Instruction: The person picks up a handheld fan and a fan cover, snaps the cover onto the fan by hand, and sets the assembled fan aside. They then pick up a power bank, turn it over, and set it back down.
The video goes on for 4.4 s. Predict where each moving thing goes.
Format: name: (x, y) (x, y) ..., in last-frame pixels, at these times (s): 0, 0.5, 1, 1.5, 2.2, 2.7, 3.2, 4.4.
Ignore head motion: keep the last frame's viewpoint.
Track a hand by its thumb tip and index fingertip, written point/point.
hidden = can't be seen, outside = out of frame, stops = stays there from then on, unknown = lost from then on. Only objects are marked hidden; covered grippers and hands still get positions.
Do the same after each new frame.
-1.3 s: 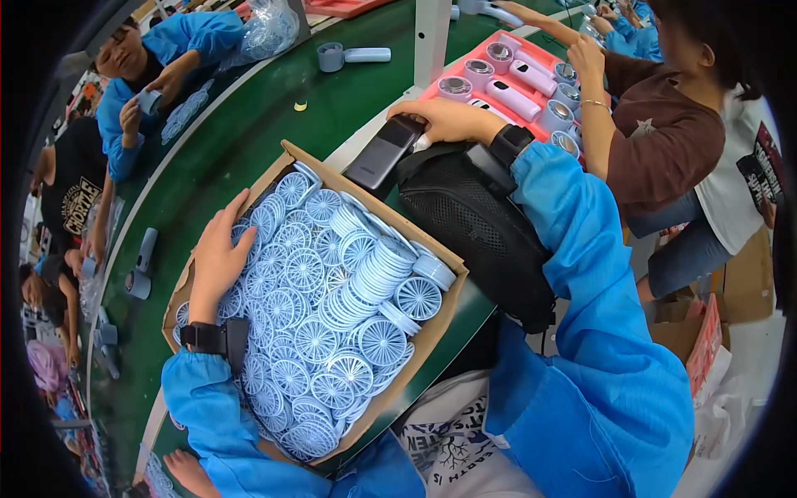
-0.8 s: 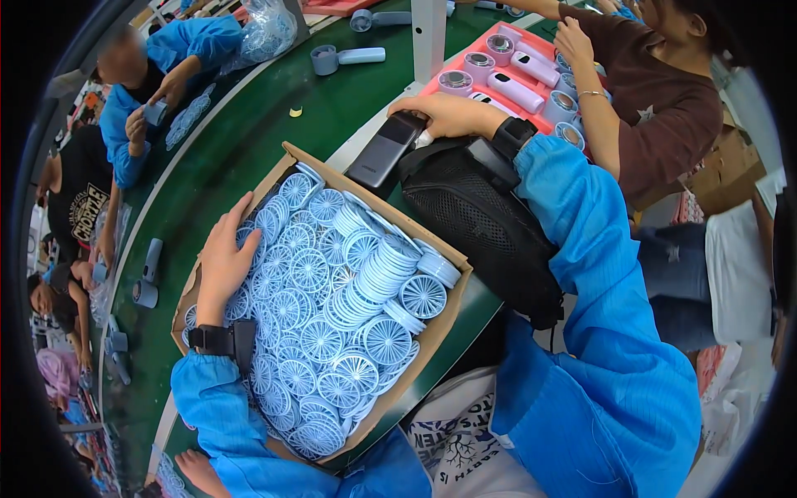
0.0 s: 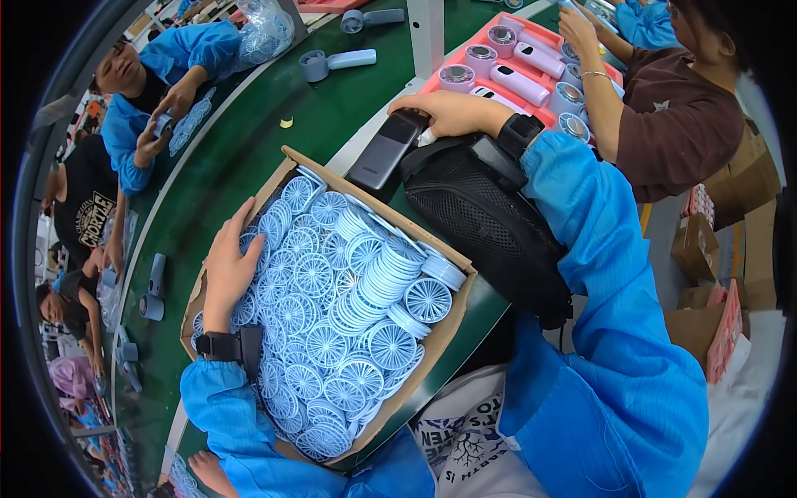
black power bank: (387, 149) (391, 150) (380, 144) (370, 133) (376, 129) (381, 125) (375, 129) (340, 85)
right hand: (427, 139)/(390, 111) (429, 142)/(393, 110) (413, 143)/(363, 103) (386, 135)/(357, 91) (392, 127)/(363, 82) (396, 117)/(375, 78) (390, 119)/(376, 83) (340, 57)/(324, 28)

